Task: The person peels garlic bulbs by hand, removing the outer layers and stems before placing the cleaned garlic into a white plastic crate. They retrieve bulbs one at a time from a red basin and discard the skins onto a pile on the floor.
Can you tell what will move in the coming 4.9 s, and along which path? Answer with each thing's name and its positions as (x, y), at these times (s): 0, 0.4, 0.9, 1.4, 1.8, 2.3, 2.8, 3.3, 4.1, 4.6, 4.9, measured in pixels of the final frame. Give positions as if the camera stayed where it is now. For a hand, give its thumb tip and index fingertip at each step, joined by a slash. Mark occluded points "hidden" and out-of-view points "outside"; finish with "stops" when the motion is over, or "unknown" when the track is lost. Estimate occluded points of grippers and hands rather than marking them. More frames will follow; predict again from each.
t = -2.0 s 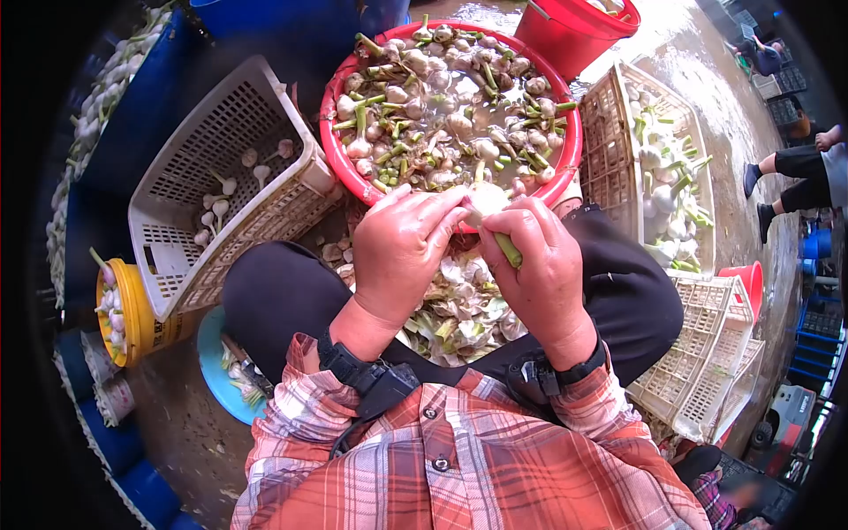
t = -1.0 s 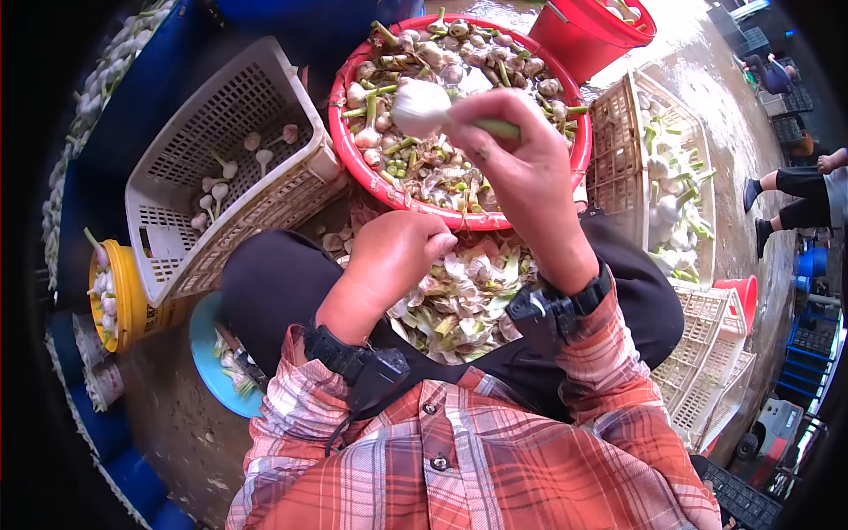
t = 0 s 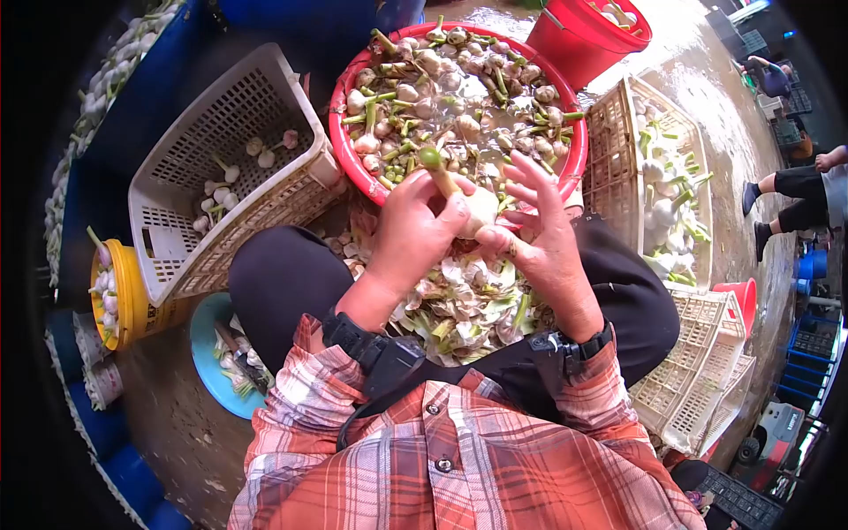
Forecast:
garlic bulb with green stem: (473, 208) (483, 213) (482, 204) (466, 214) (517, 186) (478, 215) (507, 213) (506, 228) hidden hidden hidden
garlic bulb with green stem: hidden hidden hidden hidden hidden hidden hidden hidden hidden (462, 136) (486, 163)
left hand: (469, 203)/(469, 178) (446, 206)/(476, 183) (453, 203)/(462, 193) (460, 205)/(457, 200) (465, 256)/(457, 222) (448, 212)/(445, 200) (392, 181)/(412, 175) (482, 218)/(482, 188) (456, 259)/(484, 245) (466, 256)/(458, 244) (443, 178)/(440, 164)
right hand: (478, 233)/(517, 157) (470, 243)/(501, 183) (483, 208)/(479, 181) (468, 204)/(482, 190) (539, 205)/(547, 196) (493, 246)/(486, 228) (550, 217)/(553, 208) (542, 217)/(537, 207) (494, 108)/(500, 98) (462, 140)/(465, 124) (471, 174)/(488, 145)

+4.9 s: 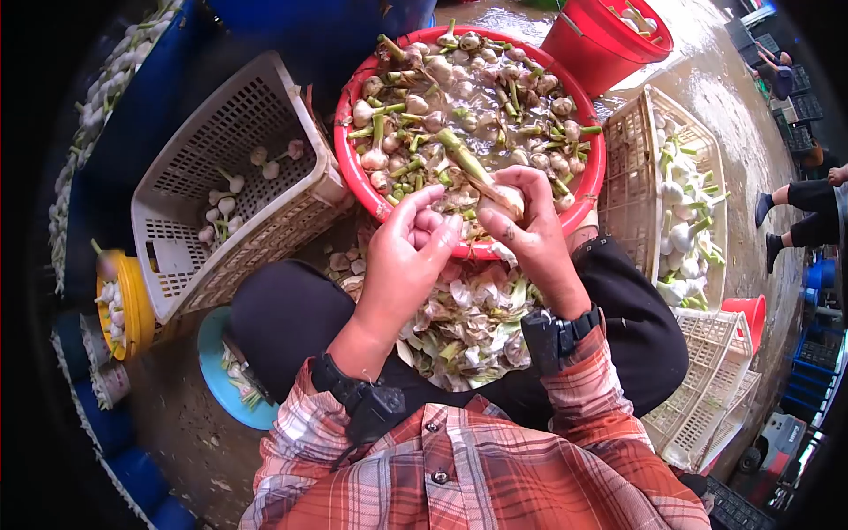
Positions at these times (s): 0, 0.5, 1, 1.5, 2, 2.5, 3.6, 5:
garlic bulb with green stem: (501, 200) (476, 255) (491, 248) (492, 235) (513, 243) (487, 257) (465, 228) hidden
left hand: (453, 221)/(451, 202) (452, 236)/(469, 224) (449, 230)/(463, 225) (464, 234)/(471, 226) (477, 258)/(470, 223) (453, 241)/(450, 234) (440, 222)/(472, 189) (456, 240)/(456, 210)
right hand: (484, 213)/(503, 178) (465, 274)/(487, 226) (515, 262)/(493, 215) (503, 224)/(504, 215) (521, 271)/(538, 265) (497, 288)/(504, 280) (542, 290)/(546, 272) (518, 124)/(527, 124)

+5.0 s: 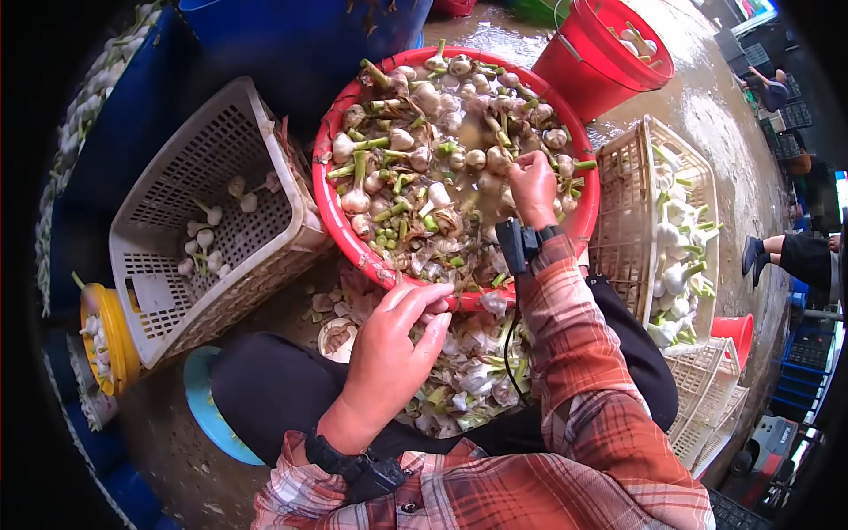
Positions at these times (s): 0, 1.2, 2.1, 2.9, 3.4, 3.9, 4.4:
garlic bulb with green stem: (502, 159) (477, 359) (484, 327) (467, 334) (473, 388) (591, 246) hidden
left hand: (446, 323)/(447, 289) (432, 343)/(452, 322) (440, 325)/(453, 308) (439, 324)/(448, 308) (394, 302)/(392, 292) (423, 320)/(421, 314) (449, 359)/(450, 355)
right hand: (511, 164)/(520, 163) (471, 392)/(474, 344) (527, 322)/(498, 293) (505, 324)/(459, 316) (482, 401)/(471, 350) (590, 282)/(561, 229) (510, 210)/(499, 191)

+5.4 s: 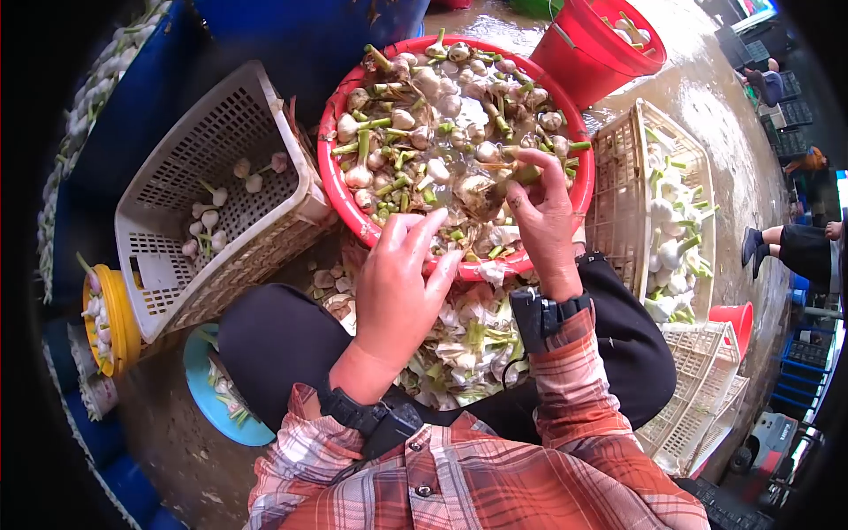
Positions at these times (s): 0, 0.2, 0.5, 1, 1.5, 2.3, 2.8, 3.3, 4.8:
garlic bulb with green stem: (482, 195) (468, 259) (486, 286) (492, 302) (492, 297) (476, 290) (514, 290) (495, 281) (491, 280)
left hand: (454, 257)/(444, 217) (478, 275)/(468, 244) (441, 275)/(460, 256) (457, 290)/(467, 274) (444, 283)/(459, 263) (465, 273)/(473, 258) (485, 309)/(472, 269) (447, 278)/(439, 273) (462, 250)/(470, 233)
right hand: (510, 189)/(516, 161) (467, 261)/(471, 212) (464, 334)/(505, 249) (501, 318)/(497, 271) (546, 279)/(467, 286) (500, 283)/(505, 266) (530, 316)/(545, 304) (518, 313)/(524, 296) (516, 314)/(525, 307)

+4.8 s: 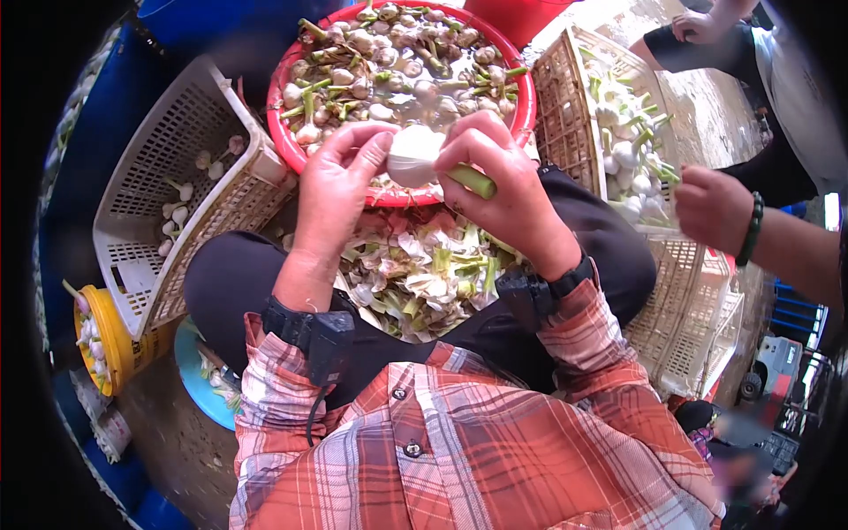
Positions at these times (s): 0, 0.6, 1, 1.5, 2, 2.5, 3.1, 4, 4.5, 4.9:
garlic bulb with green stem: (416, 156) (501, 87) (476, 83) outside hidden hidden hidden hidden hidden hidden
garlic bulb with green stem: hidden hidden hidden hidden (428, 89) (406, 120) (416, 172) (454, 183) (445, 184) (439, 193)
left hand: (385, 136)/(393, 126) (407, 223)/(416, 199) (408, 232)/(407, 224) (404, 221)/(413, 208) (391, 203)/(401, 183) (420, 157)/(374, 110) (390, 176)/(391, 150) (424, 191)/(431, 164) (419, 176)/(418, 165) (406, 166)/(414, 167)
right hand: (447, 183)/(450, 167) (538, 117)/(548, 101) (508, 101)/(511, 90) outside (447, 90)/(443, 77) (427, 122)/(415, 127) (427, 189)/(436, 153) (450, 200)/(452, 146) (444, 236)/(430, 143) (420, 213)/(439, 169)

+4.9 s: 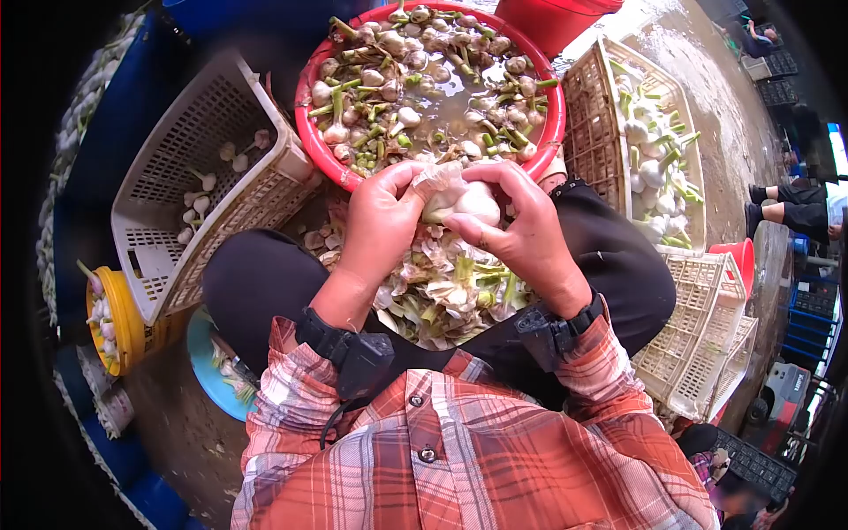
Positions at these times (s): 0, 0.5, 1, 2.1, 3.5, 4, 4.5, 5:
garlic bulb with green stem: (469, 205) (462, 191) (473, 161) (490, 178) hidden hidden hidden hidden
brownish garlic bulb with thick stem: (362, 38) (362, 38) (362, 38) (362, 38) (361, 35) (364, 66) (421, 119) (430, 172)
left hand: (437, 176)/(445, 177) (407, 155)/(425, 150) (440, 188)/(437, 158) (436, 178)/(441, 178) (322, 140)/(325, 126) (347, 111)/(356, 102) (375, 129)/(364, 111) (399, 155)/(411, 151)
right hand: (449, 225)/(470, 181) (464, 222)/(457, 171) (496, 196)/(494, 167) (516, 171)/(493, 157) (352, 48)/(357, 21) (360, 56)/(359, 60) (408, 87)/(410, 100) (424, 215)/(426, 126)

